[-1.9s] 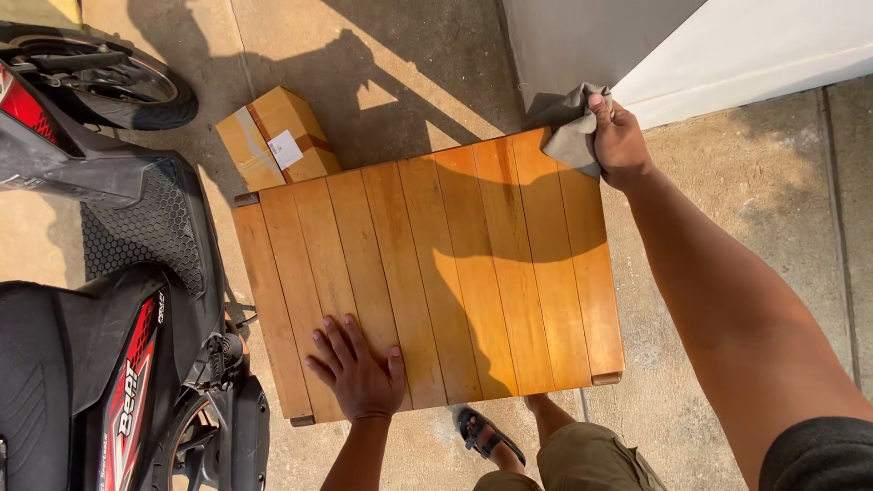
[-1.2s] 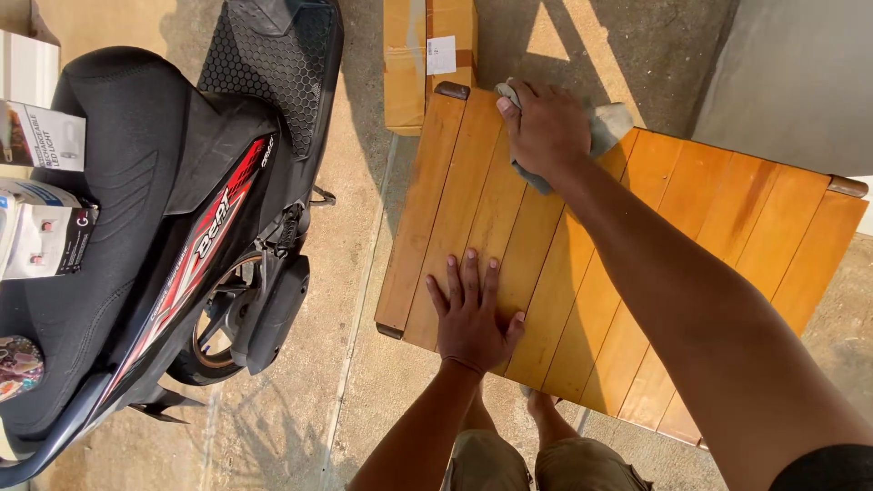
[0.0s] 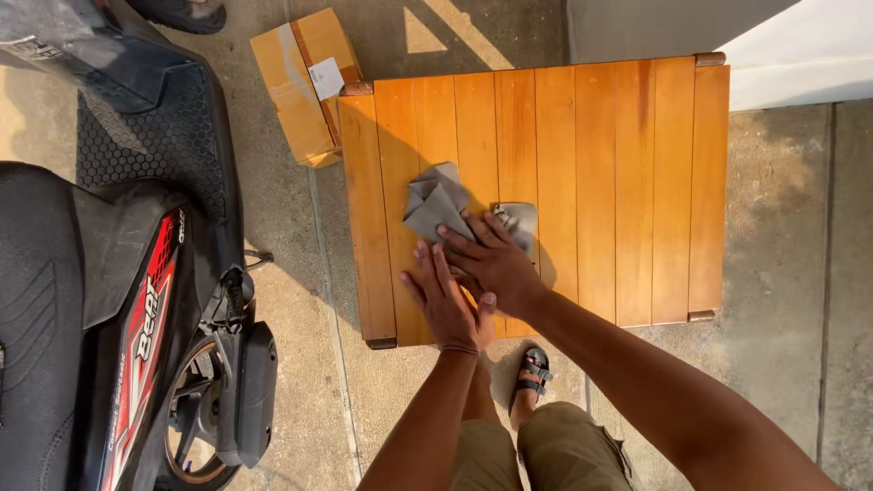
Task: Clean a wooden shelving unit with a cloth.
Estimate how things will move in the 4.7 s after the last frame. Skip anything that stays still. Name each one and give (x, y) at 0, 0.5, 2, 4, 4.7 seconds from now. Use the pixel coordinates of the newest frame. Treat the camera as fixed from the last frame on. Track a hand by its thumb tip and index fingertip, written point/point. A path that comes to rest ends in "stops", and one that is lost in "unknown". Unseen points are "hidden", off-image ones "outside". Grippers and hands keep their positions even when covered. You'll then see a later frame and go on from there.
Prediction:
grey cleaning cloth: (457, 214) (680, 237) (592, 320) (434, 310) (430, 277)
left hand: (495, 288)/(436, 247) (503, 283)/(448, 248) (488, 287)/(454, 241) (482, 295)/(460, 258) (477, 292)/(459, 253)
right hand: (464, 267)/(450, 236) (626, 282)/(624, 253) (596, 329)/(589, 303) (451, 325)/(440, 314) (436, 297)/(417, 283)

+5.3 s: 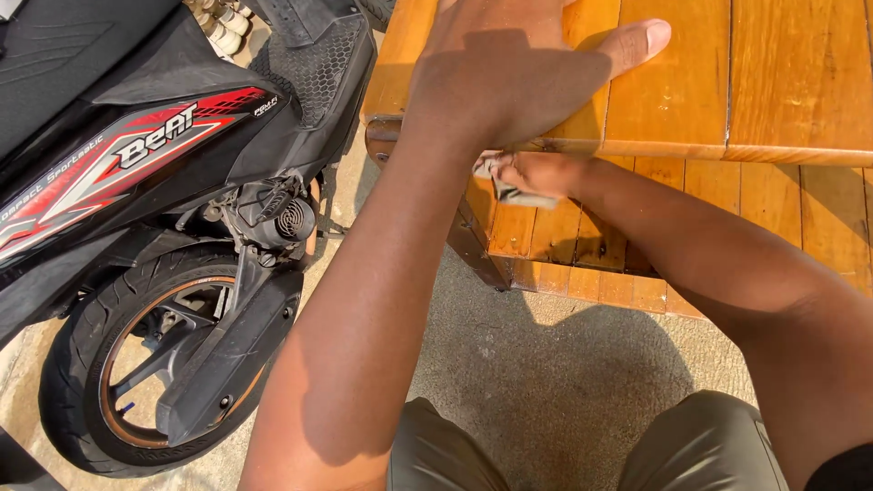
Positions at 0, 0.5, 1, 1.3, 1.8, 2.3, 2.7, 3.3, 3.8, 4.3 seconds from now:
grey cleaning cloth: (510, 184) (537, 230) (680, 178) outside (872, 259) (645, 225) (659, 203) (713, 239) (751, 279) outside
wooden shelving unit on wheels: (655, 157) (655, 157) (655, 157) (655, 157) (655, 157) (655, 157) (655, 157) (655, 157) (644, 193) (609, 185)
right hand: (498, 183)/(492, 182) (508, 227)/(504, 230) (666, 223)/(662, 185) (842, 256)/(872, 221) (792, 303)/(836, 259) (584, 264)/(600, 231) (628, 244)/(640, 211) (675, 294)/(685, 253) (743, 319)/(742, 278) outside

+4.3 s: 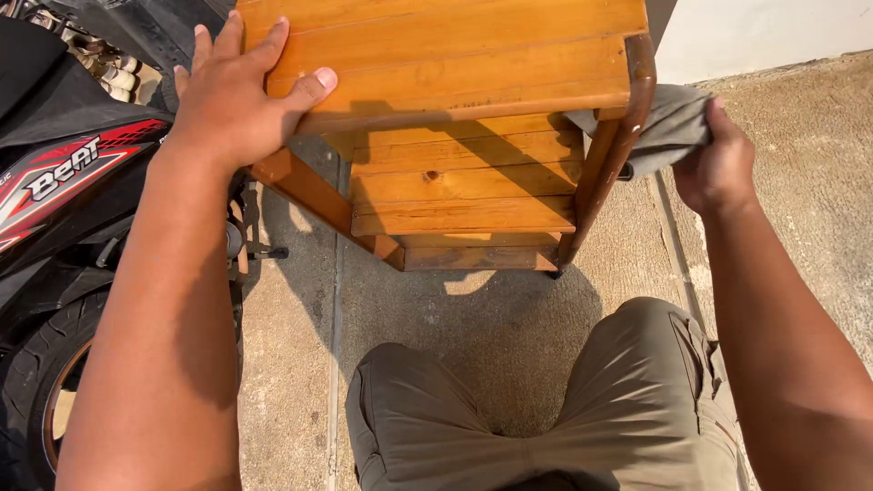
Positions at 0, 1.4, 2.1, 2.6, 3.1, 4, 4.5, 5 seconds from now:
grey cleaning cloth: (662, 127) (600, 147) (423, 195) (565, 216) (622, 146) (597, 147) (440, 212) (584, 161)
wooden shelving unit on wheels: (457, 130) (494, 125) stops
left hand: (340, 82)/(297, 17) (437, 67)/(383, 75) (424, 106)/(392, 96) (445, 67)/(394, 58) (428, 62)/(371, 29) (434, 58)/(373, 7) (428, 59)/(378, 43) (432, 76)/(385, 97)
right hand: (718, 97)/(675, 99) (570, 169)/(570, 136) (429, 258)/(417, 228) (580, 209)/(558, 187) (604, 188)/(614, 142) (583, 208)/(590, 161) (452, 255)/(438, 220) (564, 217)/(578, 170)

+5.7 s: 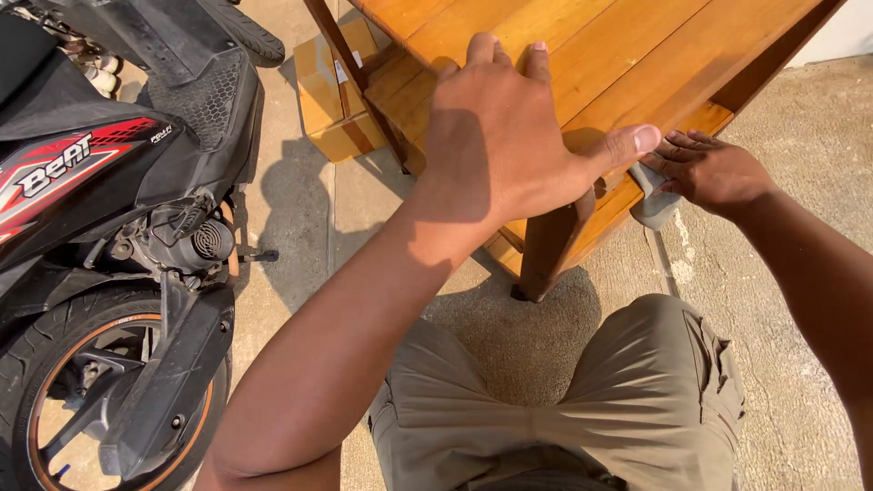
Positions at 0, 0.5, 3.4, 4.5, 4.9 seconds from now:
grey cleaning cloth: (655, 191) (711, 272) (551, 142) (799, 31) (636, 205)
wooden shelving unit on wheels: (573, 102) (561, 136) (505, 86) stops
left hand: (631, 132)/(516, 42) (525, 109)/outside (450, 34)/(397, 8) (437, 35)/outside (441, 22)/outside
right hand: (655, 193)/(643, 161) (752, 247)/(733, 236) (556, 187)/(535, 156) (743, 65)/(825, 18) (642, 203)/(663, 198)

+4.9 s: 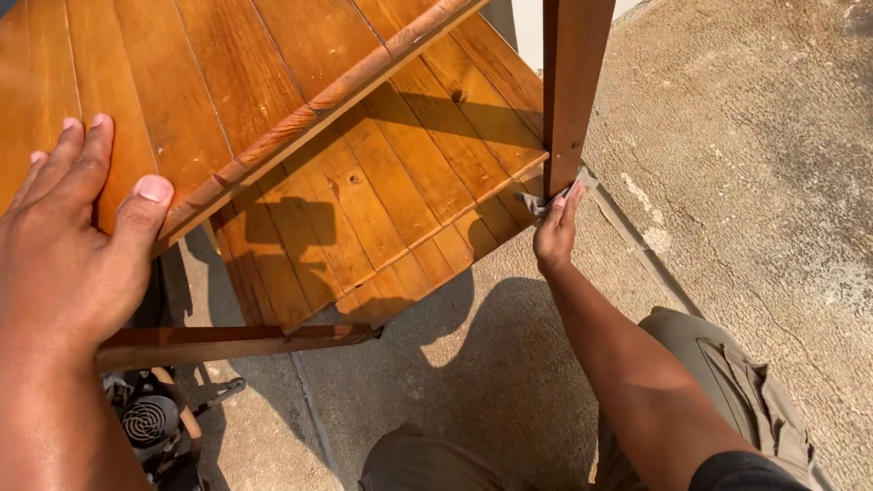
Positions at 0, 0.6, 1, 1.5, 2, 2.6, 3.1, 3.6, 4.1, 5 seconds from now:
grey cleaning cloth: (557, 198) (559, 181) (605, 147) (578, 163) (589, 113) (671, 74) (660, 153) (625, 144) (520, 332) (523, 420)
wooden shelving unit on wheels: (348, 157) (348, 157) (348, 157) (349, 178) (346, 190) (378, 252) (437, 280) (428, 263) (435, 253) (357, 278)
left hand: (162, 178)/(95, 118) (158, 168)/(72, 109) (166, 172)/(73, 115) (189, 335)/(179, 324) (65, 336)/(90, 323) (64, 298)/(123, 330) (216, 298)/(231, 335) (247, 303)/(237, 310) (284, 345)/(241, 361) (282, 343)/(240, 356)
right hand: (560, 195)/(580, 178) (569, 165)/(577, 150) (644, 110)/(617, 108) (543, 109)/(551, 98) (534, 42)/(554, 30) (533, 16)/(600, 20) (553, 119)/(620, 117) (557, 105)/(579, 105) (542, 279)/(520, 305) (469, 453)/(481, 449)

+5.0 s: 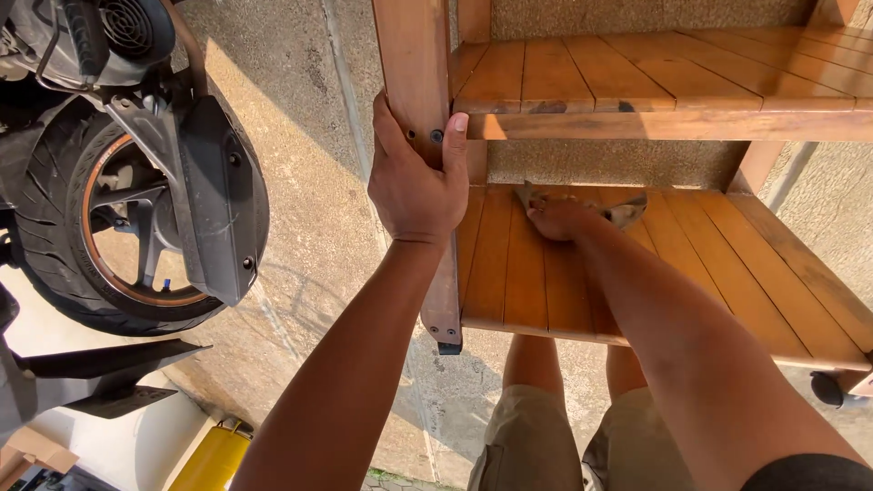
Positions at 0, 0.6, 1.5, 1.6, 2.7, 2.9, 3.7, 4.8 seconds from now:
grey cleaning cloth: (584, 210) (508, 190) (604, 191) (535, 196) (628, 218) (759, 230) (502, 291) (467, 282)
wooden shelving unit on wheels: (655, 109) (592, 99) (624, 97) (621, 98) (694, 87) (713, 89) (713, 98) (652, 105)
left hand: (463, 116)/(378, 86) (469, 124)/(383, 92) (460, 122)/(378, 95) (459, 122)/(376, 98) (455, 109)/(373, 88) (457, 111)/(373, 90) (449, 108)/(363, 86) (446, 112)/(364, 85)
right hand: (523, 213)/(526, 205) (474, 205)/(479, 203) (594, 167)/(597, 159) (530, 172)/(528, 162) (623, 232)/(610, 220) (708, 219)/(723, 233) (495, 326)/(476, 310) (454, 246)/(439, 248)

